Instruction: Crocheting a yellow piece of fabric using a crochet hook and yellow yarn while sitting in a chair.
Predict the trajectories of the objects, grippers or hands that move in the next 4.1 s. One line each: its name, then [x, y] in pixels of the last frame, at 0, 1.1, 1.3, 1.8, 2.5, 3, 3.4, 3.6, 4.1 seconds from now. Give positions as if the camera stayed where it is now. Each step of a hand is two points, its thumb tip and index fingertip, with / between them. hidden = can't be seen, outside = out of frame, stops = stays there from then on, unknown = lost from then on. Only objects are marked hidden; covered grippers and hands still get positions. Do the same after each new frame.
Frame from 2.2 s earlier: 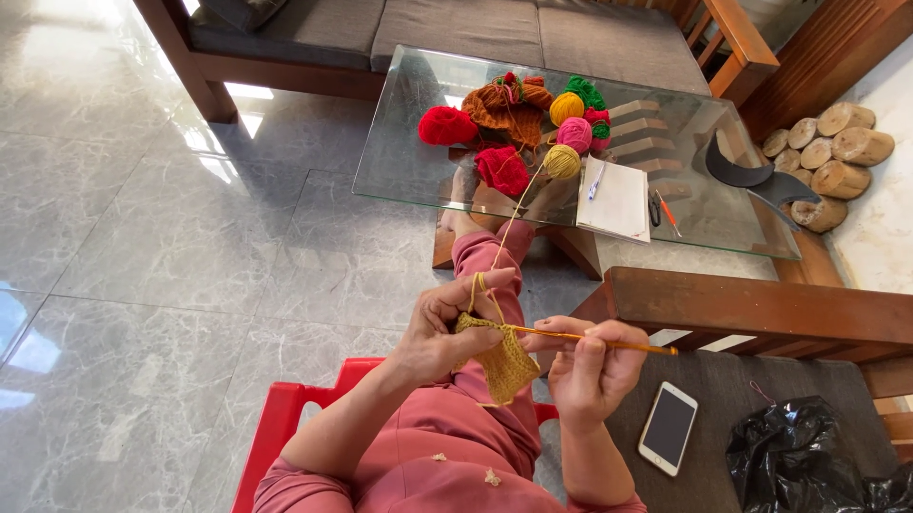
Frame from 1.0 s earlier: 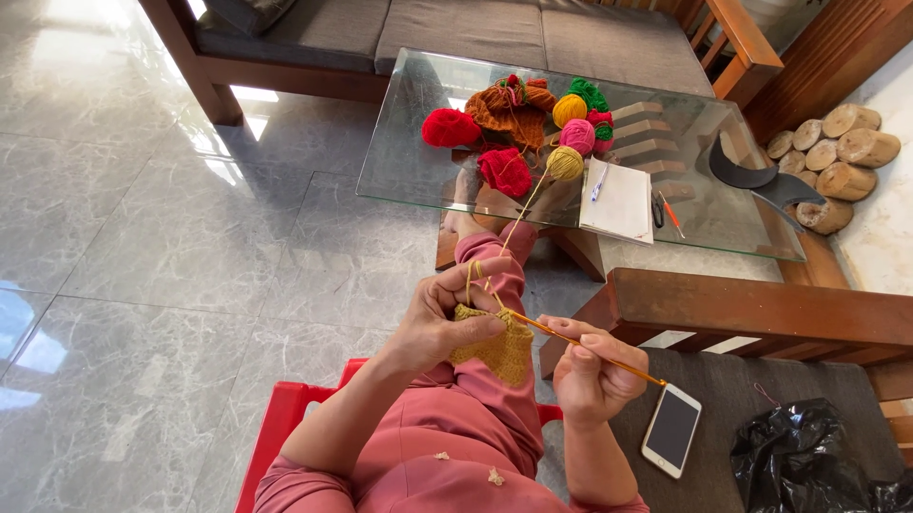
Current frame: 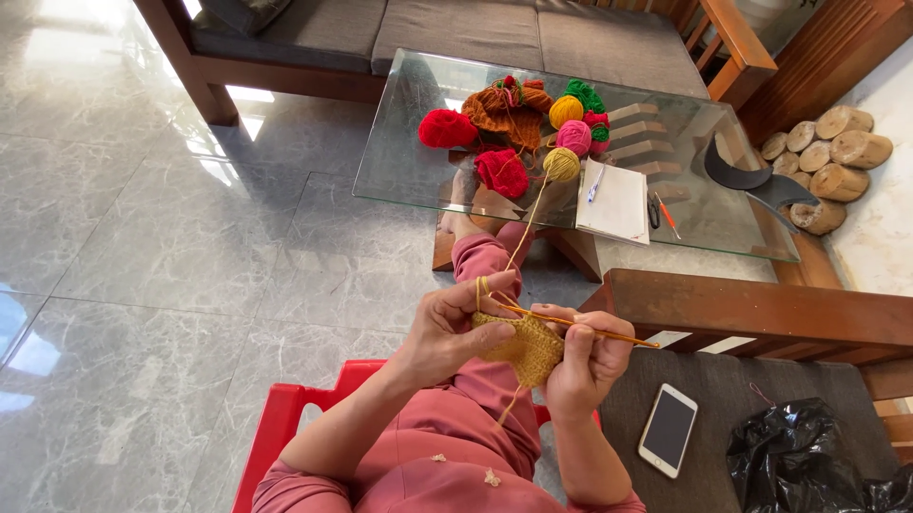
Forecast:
orange crochet hook: [576, 325] [583, 325] [583, 330] [551, 370] [565, 364] [567, 319] [580, 317] [576, 318] [539, 344]
yellow crocheted fabric piece: [524, 348] [504, 363] [502, 363] [499, 346] [498, 346] [511, 347] [534, 355] [530, 355] [508, 351]
left hand: [513, 330]/[509, 269] [501, 335]/[508, 287] [499, 333]/[508, 287] [500, 320]/[501, 308] [495, 310]/[496, 273] [498, 320]/[502, 285] [485, 310]/[480, 334] [463, 296]/[461, 341] [522, 335]/[499, 253]
right hand: [581, 325]/[579, 328] [596, 328]/[590, 324] [594, 332]/[589, 328] [543, 364]/[554, 360] [558, 364]/[557, 359] [588, 322]/[587, 318] [595, 318]/[588, 318] [586, 317]/[580, 319] [534, 345]/[541, 342]

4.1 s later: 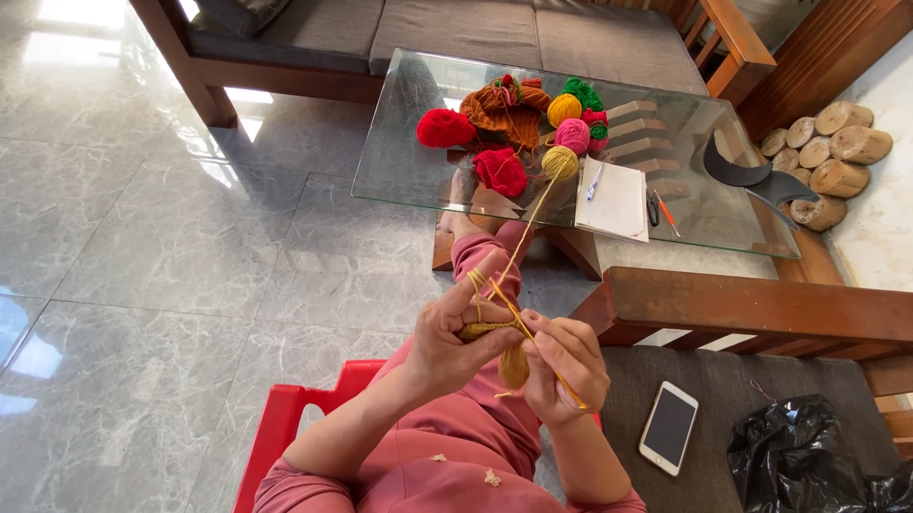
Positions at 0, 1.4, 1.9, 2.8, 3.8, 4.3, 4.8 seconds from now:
orange crochet hook: [538, 343] [550, 352] [540, 342] [581, 341] [564, 320] [533, 335] [576, 320]
yellow crocheted fabric piece: [506, 351] [506, 355] [496, 349] [476, 368] [510, 341] [493, 334] [498, 348]
left hand: [521, 334]/[497, 253] [515, 333]/[501, 258] [500, 338]/[493, 260] [486, 355]/[507, 299] [515, 357]/[493, 246] [511, 338]/[472, 234] [506, 354]/[501, 254]
right hand: [533, 344]/[540, 341] [547, 352]/[556, 350] [534, 346]/[537, 339] [592, 344]/[592, 340] [570, 321]/[570, 320] [524, 332]/[531, 337] [591, 322]/[579, 318]

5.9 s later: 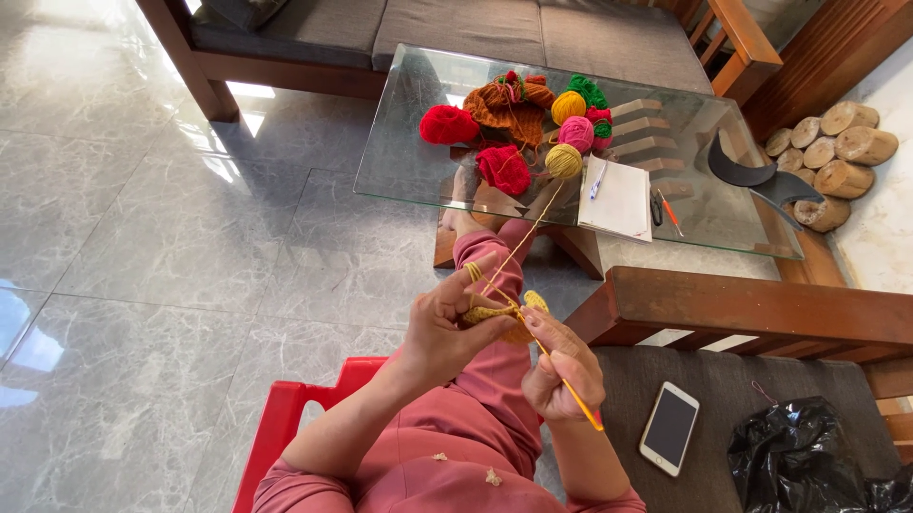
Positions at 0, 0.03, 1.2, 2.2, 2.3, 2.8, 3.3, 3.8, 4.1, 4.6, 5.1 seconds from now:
orange crochet hook: [556, 366] [552, 366] [545, 345] [585, 330] [566, 329] [532, 347] [549, 334] [582, 350] [577, 359] [573, 365] [569, 368]
yellow crocheted fabric piece: [508, 318] [506, 319] [505, 335] [504, 338] [509, 339] [497, 338] [502, 345] [479, 352] stops
left hand: [513, 323]/[496, 254] [513, 327]/[495, 251] [518, 326]/[502, 251] [507, 330]/[501, 261] [515, 337]/[505, 263] [505, 320]/[498, 250] [510, 335]/[491, 251] [489, 333]/[502, 266] [497, 334]/[506, 251] [488, 327]/[504, 255] [487, 321]/[496, 247]
right hand: [546, 363]/[554, 360] [541, 359]/[551, 358] [539, 347]/[548, 348] [599, 332]/[595, 329] [572, 334]/[571, 332] [525, 343]/[534, 347] [546, 337]/[549, 331] [580, 354]/[590, 349] [572, 361]/[581, 357] [571, 367]/[581, 367] [566, 369]/[570, 367]

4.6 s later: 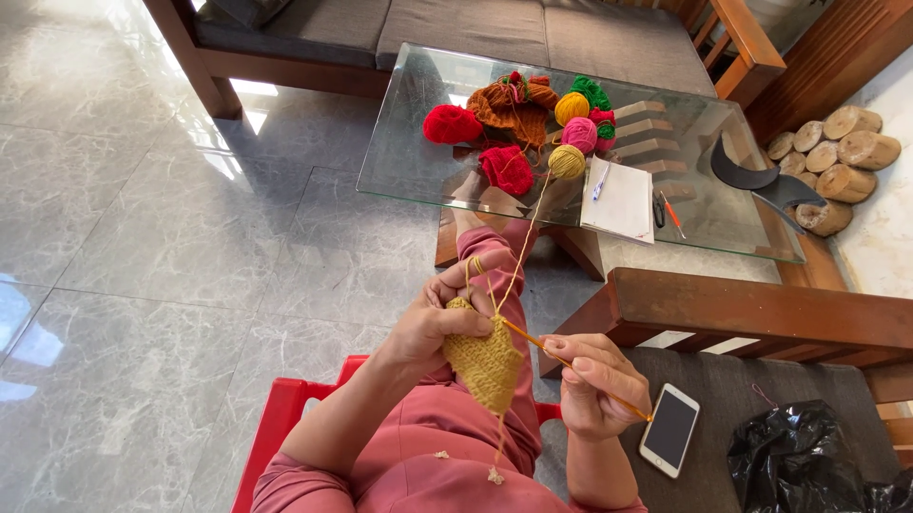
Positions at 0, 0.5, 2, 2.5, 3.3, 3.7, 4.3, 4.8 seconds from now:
orange crochet hook: [575, 368] [571, 370] [593, 347] [554, 325] [570, 320] [580, 327] [573, 351] [530, 354]
yellow crocheted fabric piece: [485, 358] [487, 353] [485, 359] [516, 353] [517, 347] [516, 352] [514, 350] [500, 320]
left hand: [490, 329]/[507, 257] [490, 323]/[500, 249] [503, 349]/[519, 284] [527, 336]/[505, 257] [502, 332]/[506, 270] [502, 332]/[509, 272] [503, 321]/[513, 274] [517, 321]/[506, 252]
right hand: [573, 369]/[583, 369] [568, 371]/[572, 370] [594, 348]/[601, 344] [564, 330]/[566, 328] [585, 323]/[582, 320] [599, 328]/[594, 325] [564, 342]/[561, 342] [519, 344]/[521, 344]

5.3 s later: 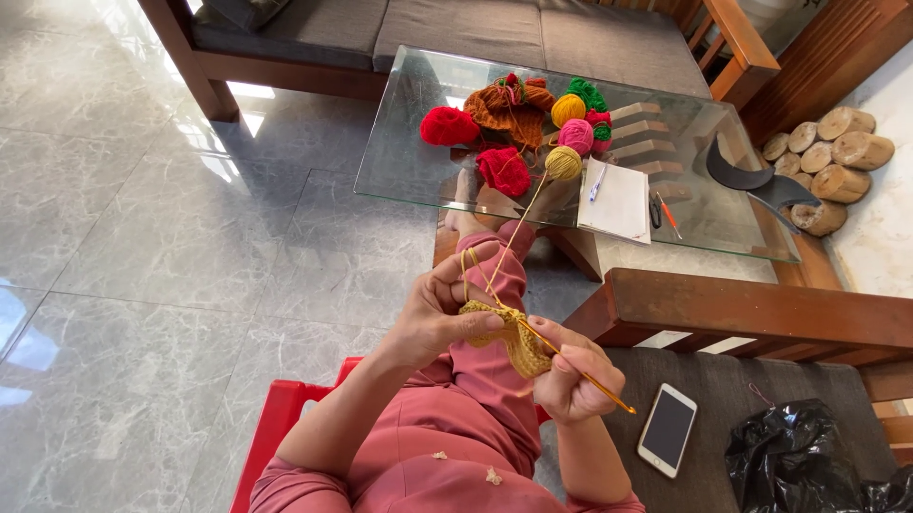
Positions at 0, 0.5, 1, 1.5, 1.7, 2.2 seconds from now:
orange crochet hook: [571, 362] [549, 330] [567, 329] [549, 327] [584, 349] [587, 329]
yellow crocheted fabric piece: [514, 338] [513, 356] [519, 349] [512, 347] [509, 340] [491, 352]
left hand: [500, 330]/[492, 248] [523, 334]/[515, 267] [522, 332]/[493, 242] [504, 333]/[479, 241] [506, 331]/[484, 245] [498, 328]/[505, 261]
right hand: [557, 356]/[560, 349] [553, 328]/[554, 327] [571, 329]/[569, 328] [548, 332]/[550, 327] [579, 350]/[578, 347] [596, 328]/[596, 324]

